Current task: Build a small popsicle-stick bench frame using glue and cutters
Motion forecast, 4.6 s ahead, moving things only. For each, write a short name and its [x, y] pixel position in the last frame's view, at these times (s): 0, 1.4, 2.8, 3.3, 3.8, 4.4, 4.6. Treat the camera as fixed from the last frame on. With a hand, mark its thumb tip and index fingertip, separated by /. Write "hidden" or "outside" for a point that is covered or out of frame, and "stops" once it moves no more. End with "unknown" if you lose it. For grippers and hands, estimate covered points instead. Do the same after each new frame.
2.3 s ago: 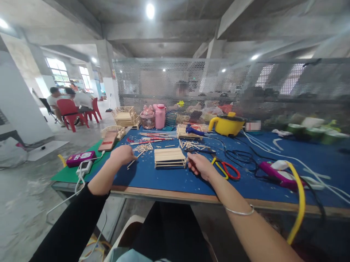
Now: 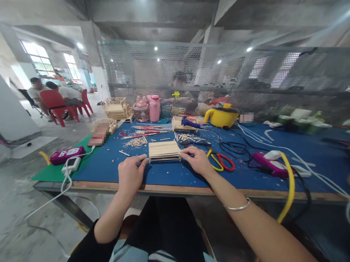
wooden stick bench frame: [165, 151] [164, 151] [165, 151] [166, 150] [166, 150] [164, 147] [163, 144]
short wooden stick: [163, 156] [165, 155] [165, 156] [167, 155] [172, 154] [164, 154] [162, 157]
left hand: [146, 159]/[146, 157] [150, 157]/[151, 156] [150, 157]/[150, 152] [155, 156]/[155, 150] [166, 157]/[166, 158] [152, 161]/[150, 154] [152, 152]/[150, 148]
right hand: [181, 153]/[179, 155] [181, 152]/[179, 153] [179, 152]/[182, 151] [184, 150]/[184, 146] [183, 155]/[182, 151] [180, 156]/[183, 158] [177, 153]/[180, 156]

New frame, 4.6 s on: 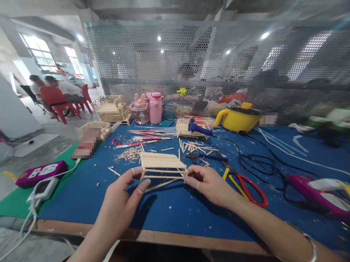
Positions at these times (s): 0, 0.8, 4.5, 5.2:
wooden stick bench frame: [162, 166] [180, 178] [161, 181] [161, 181]
short wooden stick: [161, 186] [140, 180] [109, 188] hidden
long wooden stick: hidden hidden [219, 261] [185, 182]
long wooden stick: hidden hidden outside [133, 169]
left hand: [147, 181]/[145, 172] [124, 187]/[129, 181] outside [124, 162]/[123, 175]
right hand: [183, 178]/[186, 182] [198, 188]/[208, 193] [266, 230]/[234, 256] [191, 188]/[182, 176]

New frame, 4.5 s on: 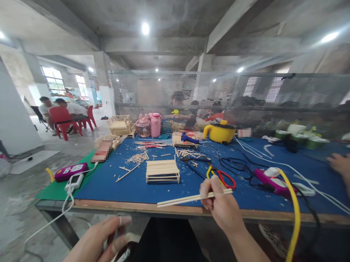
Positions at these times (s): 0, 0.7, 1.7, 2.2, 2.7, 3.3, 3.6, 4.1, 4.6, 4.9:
long wooden stick: [195, 197] [177, 162] [175, 157] [163, 173] stops
long wooden stick: [195, 200] [142, 163] [136, 167] [133, 169] stops
left hand: [121, 237]/[130, 222] [136, 159]/[135, 168] [147, 170]/[145, 170] [142, 177]/[144, 171] [145, 177]/[145, 174] [147, 175]/[147, 177] [147, 175]/[147, 178] [142, 180]/[141, 170] [148, 182]/[148, 176] [150, 180]/[149, 178]
right hand: [213, 175]/[203, 196] [179, 161]/[175, 161] [190, 171]/[185, 171] [185, 173]/[182, 174] [185, 174]/[182, 174] [184, 172]/[182, 173] [181, 172]/[180, 175] stops

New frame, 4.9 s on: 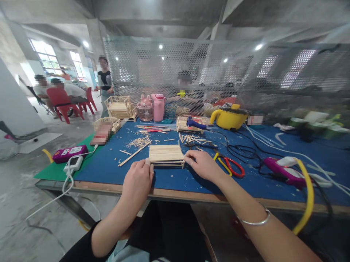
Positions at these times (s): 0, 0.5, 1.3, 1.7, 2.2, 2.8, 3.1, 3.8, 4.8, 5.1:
long wooden stick: [168, 161] [170, 161] [180, 161] [182, 160] [171, 127] [159, 124] [186, 135] [195, 139] [186, 134] [187, 136]
blue-handled cutters: [203, 145] [203, 145] [203, 145] [203, 145] [200, 140] [208, 132] [216, 128] [216, 142] [191, 145] [191, 145]
left hand: [152, 166]/[151, 163] [155, 165]/[156, 151] [177, 160]/[176, 156] [178, 159]/[179, 162] [167, 131]/[165, 136] [155, 130]/[157, 132] [178, 140]/[179, 144] [190, 143]/[190, 150] [180, 139]/[180, 146] [183, 142]/[179, 149]
right hand: [186, 158]/[185, 162] [185, 158]/[185, 162] [186, 158]/[185, 162] [187, 159]/[183, 159] [195, 145]/[202, 147] [215, 135]/[213, 139] [220, 129]/[215, 140] [208, 152]/[194, 134] [191, 155]/[183, 140] [191, 155]/[184, 143]

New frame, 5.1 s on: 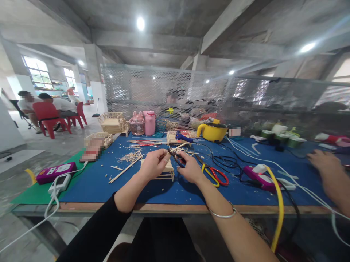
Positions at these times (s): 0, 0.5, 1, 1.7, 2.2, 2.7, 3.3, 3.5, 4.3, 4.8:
long wooden stick: [174, 149] [174, 151] [145, 142] [170, 163] [156, 172] stops
blue-handled cutters: [178, 158] [180, 155] [186, 154] [194, 159] stops
left hand: [171, 155]/[168, 162] [172, 151]/[170, 161] [146, 150]/[152, 142] [161, 169]/[169, 162] [135, 177]/[139, 169] [141, 175]/[143, 172] [142, 175]/[143, 173] [142, 176]/[144, 174] [141, 173]/[139, 167] [146, 172]/[144, 175]
right hand: [180, 167]/[173, 156] [183, 161]/[182, 153] [183, 160]/[187, 154] [173, 168]/[170, 169] [173, 171]/[171, 172] [170, 172]/[169, 174] [177, 172]/[174, 173] [174, 171]/[173, 169] stops

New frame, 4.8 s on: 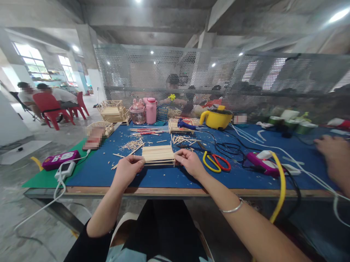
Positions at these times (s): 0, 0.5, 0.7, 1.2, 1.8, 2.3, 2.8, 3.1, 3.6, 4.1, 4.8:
blue hot glue gun: [186, 125] [186, 125] [186, 125] [186, 125] [186, 125] [186, 125] [186, 125] [186, 125] [183, 125] [197, 128] [184, 141]
left hand: [147, 159]/[146, 161] [146, 159]/[144, 155] [145, 158]/[139, 150] [143, 157]/[139, 149] [147, 156]/[140, 149] [145, 159]/[149, 151] [169, 169]/[166, 156] [167, 169]/[167, 156] [165, 156]/[165, 163] [158, 153]/[162, 150] [164, 159]/[165, 162]
right hand: [175, 157]/[175, 157] [174, 157]/[175, 158] [174, 157]/[175, 158] [174, 157]/[175, 157] [174, 157]/[175, 158] [174, 157]/[176, 158] [181, 153]/[178, 148] [188, 132]/[184, 128] [184, 127]/[185, 123] [195, 126]/[193, 132] [185, 138]/[183, 148]

